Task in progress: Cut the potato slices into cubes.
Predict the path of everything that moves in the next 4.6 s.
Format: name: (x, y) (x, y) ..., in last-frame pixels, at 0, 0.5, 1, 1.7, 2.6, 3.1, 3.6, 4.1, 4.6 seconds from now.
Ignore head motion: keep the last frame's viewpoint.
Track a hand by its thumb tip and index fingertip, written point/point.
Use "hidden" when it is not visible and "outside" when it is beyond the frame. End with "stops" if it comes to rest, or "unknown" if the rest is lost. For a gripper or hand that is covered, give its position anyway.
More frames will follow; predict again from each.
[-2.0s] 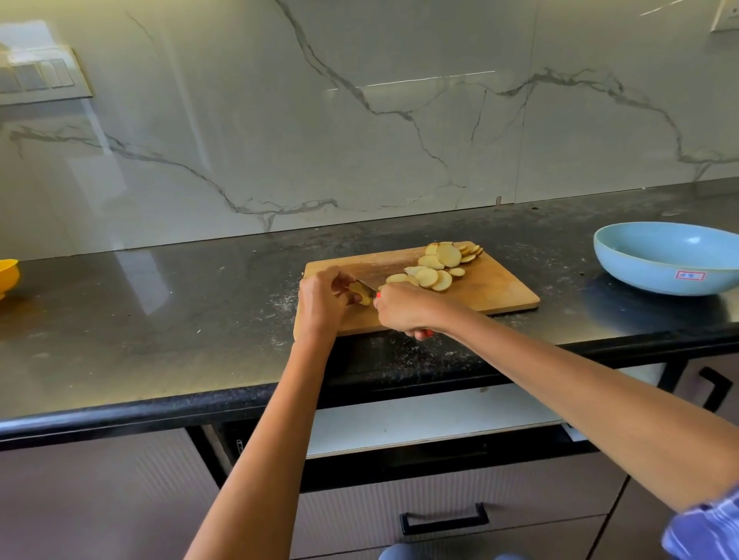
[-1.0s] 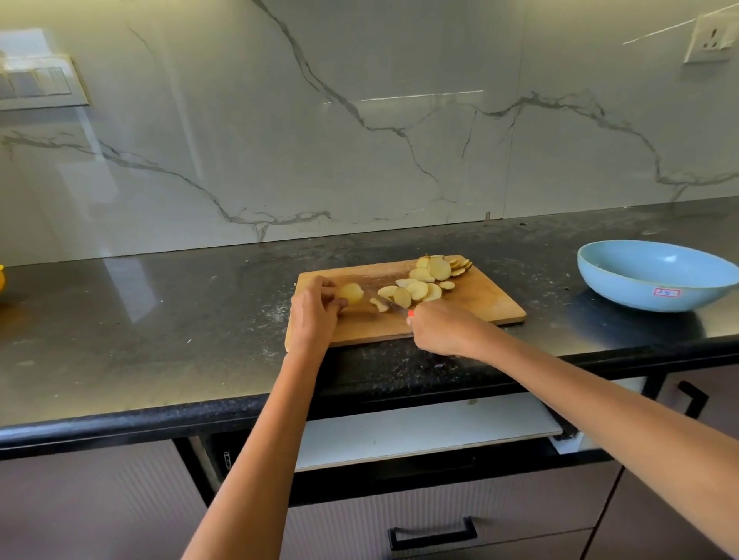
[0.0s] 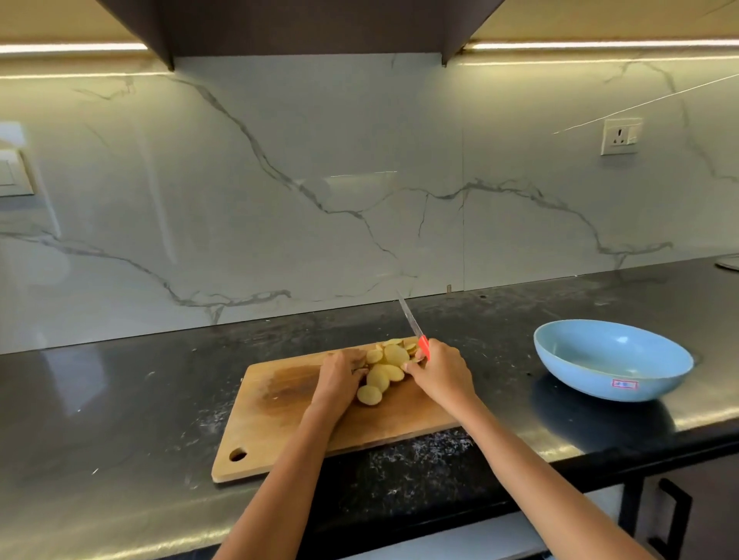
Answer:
small knife with red handle: (420, 337) (375, 363) (395, 356) (383, 364) (369, 409) (361, 410) (354, 408) (355, 410) (385, 430)
small piece of potato: hidden hidden hidden (352, 400) (338, 403) stops
left hand: (364, 367)/(370, 358) (264, 384)/(255, 376) (286, 381)/(267, 367) (358, 406)/(347, 386) (347, 404)/(330, 374) (347, 406)/(328, 372) (344, 406)/(339, 370) (345, 405)/(349, 390) (347, 406)/(350, 393)
right hand: (406, 357)/(419, 354) (363, 401)/(379, 386) (384, 386)/(396, 384) (386, 363)/(381, 387) (380, 417)/(381, 419) (371, 419)/(371, 423) (368, 426)/(367, 423) (367, 427)/(366, 423) (410, 446)/(413, 464)

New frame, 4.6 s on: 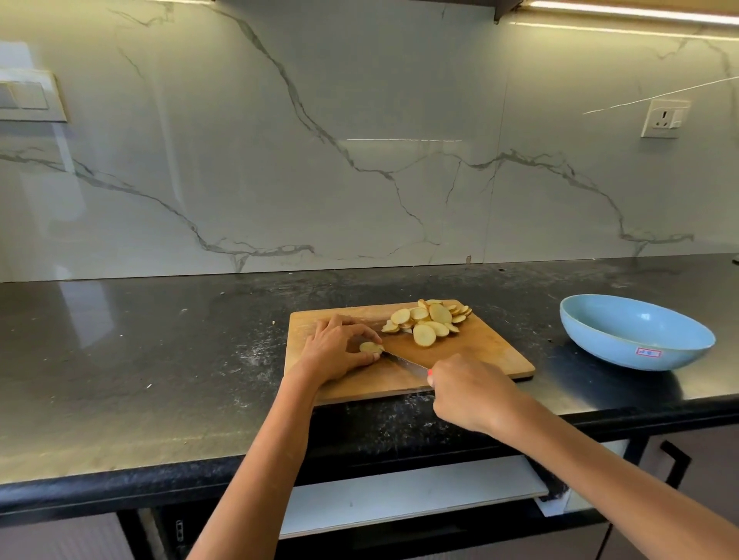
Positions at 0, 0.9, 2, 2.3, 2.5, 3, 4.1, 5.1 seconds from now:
small knife with red handle: (424, 372) (398, 360) (393, 363) (409, 373) (425, 369) (395, 360) (386, 362) (432, 363)
left hand: (381, 352)/(382, 341) (378, 354)/(360, 316) (376, 353)/(377, 343) (378, 352)/(378, 342) (379, 354)/(379, 342) (363, 349)/(357, 324) (368, 351)/(376, 346) (364, 348)/(381, 336)
right hand: (445, 388)/(450, 402) (409, 373)/(407, 380) (402, 382)/(402, 385) (426, 396)/(431, 406) (443, 382)/(451, 397) (409, 371)/(409, 382) (397, 383)/(397, 388) (452, 376)/(456, 392)

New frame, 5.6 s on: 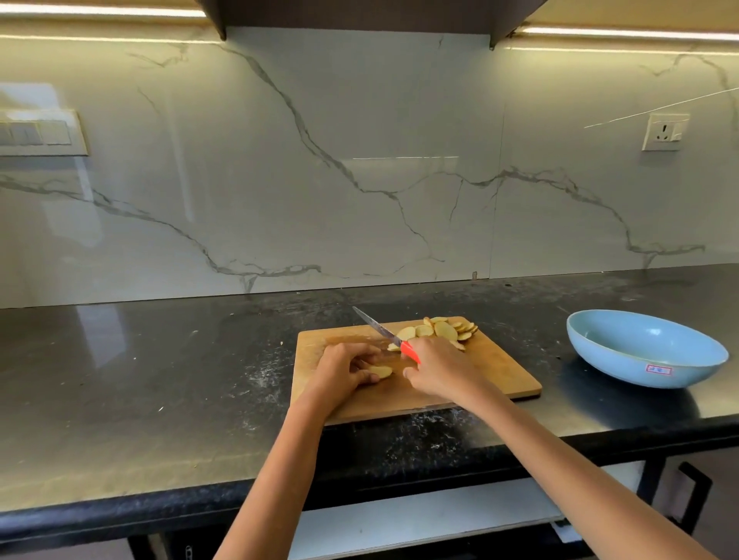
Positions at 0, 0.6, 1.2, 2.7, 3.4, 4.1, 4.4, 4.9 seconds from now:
small knife with red handle: (397, 342) (380, 344) (376, 342) (428, 381) (427, 373) (408, 383) stops
right hand: (404, 365)/(403, 353) (396, 364)/(398, 364) (391, 358)/(398, 361) (432, 378)/(445, 395) (432, 372)/(445, 393) (420, 396)/(418, 405) (410, 389)/(414, 395) (415, 390)/(419, 403)

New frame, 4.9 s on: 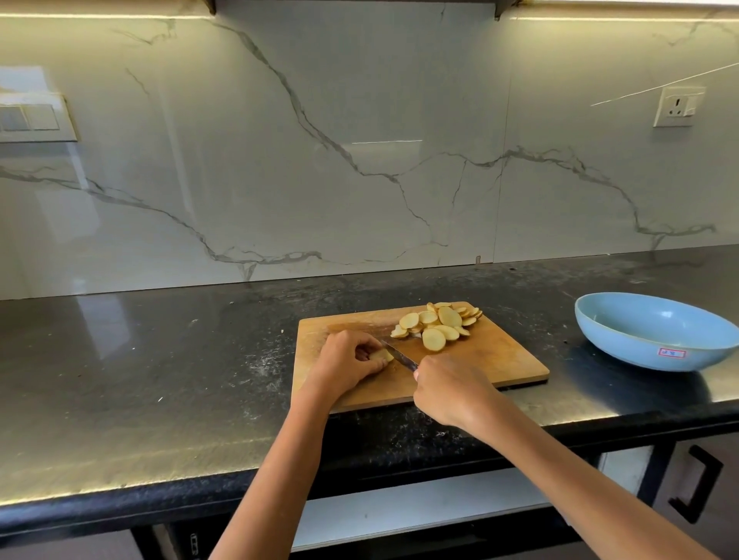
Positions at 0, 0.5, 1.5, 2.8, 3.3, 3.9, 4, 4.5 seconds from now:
small knife with red handle: (412, 366) (422, 378) (407, 368) (400, 368) (402, 367) (402, 370) (409, 379) (400, 368)
left hand: (386, 355)/(384, 342) (386, 356)/(383, 345) (382, 357)/(378, 345) (375, 357)/(373, 344) (376, 356)/(374, 348) (379, 358)/(376, 353) (378, 357)/(376, 353) (372, 358)/(369, 350)
right hand: (419, 377)/(423, 391) (442, 398)/(443, 414) (423, 382)/(420, 387) (417, 381)/(409, 374) (420, 383)/(416, 379) (419, 389)/(414, 385) (426, 401)/(423, 405) (416, 384)/(413, 385)

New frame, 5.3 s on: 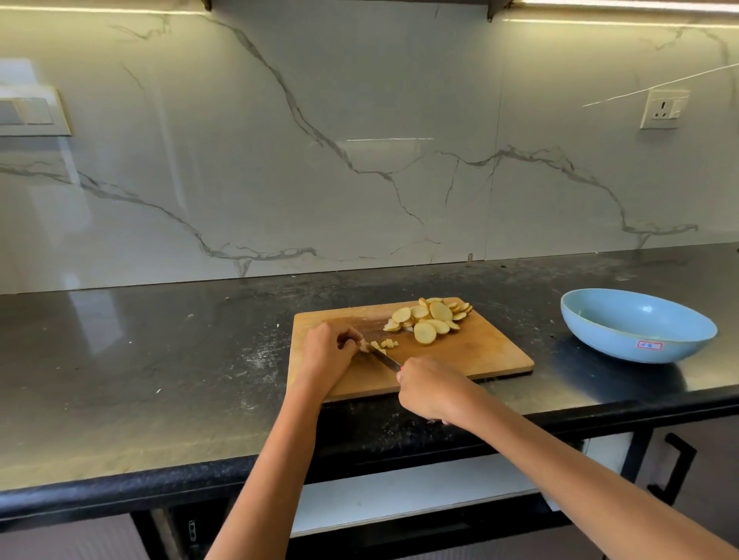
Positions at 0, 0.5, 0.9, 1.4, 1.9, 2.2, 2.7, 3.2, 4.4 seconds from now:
small knife with red handle: (395, 367) (409, 364) (412, 365) (429, 343) (437, 318) (422, 284) (406, 253) (419, 254) (434, 251)
small piece of potato: (374, 345) (379, 344) (382, 348) (389, 347) (383, 347) (364, 336) (340, 320) hidden (331, 319)
left hand: (350, 338)/(362, 335) (343, 350)/(389, 310) (348, 349)/(380, 297) (399, 345)/(396, 337) (402, 340)/(400, 328) (391, 341)/(385, 344) (341, 302)/(346, 314) (372, 327)/(367, 328) (398, 320)/(395, 297)
right hand: (411, 383)/(407, 390) (426, 378)/(422, 384) (424, 380)/(422, 378) (435, 344)/(437, 364) (433, 324)/(436, 352) (418, 290)/(415, 312) (406, 261)/(401, 276) (420, 261)/(413, 276) (433, 257)/(426, 272)

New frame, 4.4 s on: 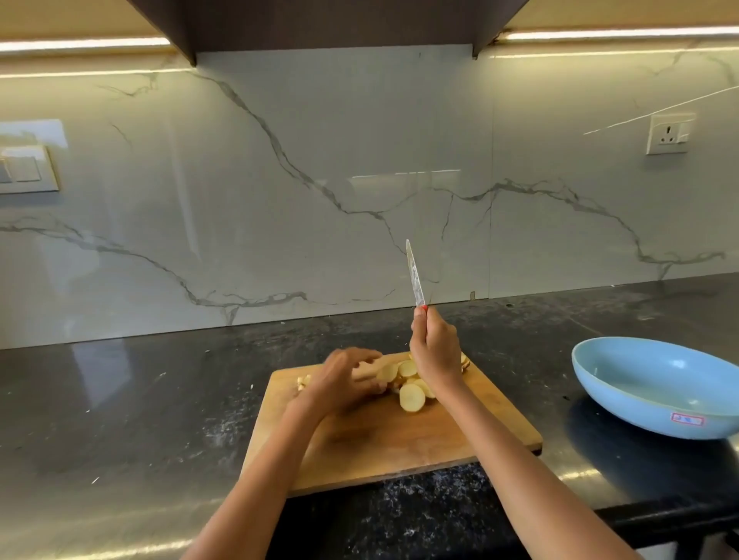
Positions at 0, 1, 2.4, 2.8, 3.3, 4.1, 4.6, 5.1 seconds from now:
small knife with red handle: (420, 300) (396, 371) (371, 429) (390, 451) (386, 422) (364, 436) (398, 433) (363, 430)
round potato slice: (387, 373) (362, 417) (349, 419) stops
left hand: (384, 380)/(381, 351) (373, 426)/(369, 389) (361, 426)/(363, 388) (362, 425)/(367, 405) (355, 429)/(349, 380) (354, 425)/(353, 395) (354, 428)/(355, 392) (345, 426)/(336, 375)
right hand: (419, 307)/(412, 325) (404, 372)/(399, 392) (385, 439)/(378, 438) (410, 463)/(403, 476) (396, 425)/(400, 438) (378, 453)/(372, 446) (415, 442)/(420, 455) (371, 438)/(370, 433)

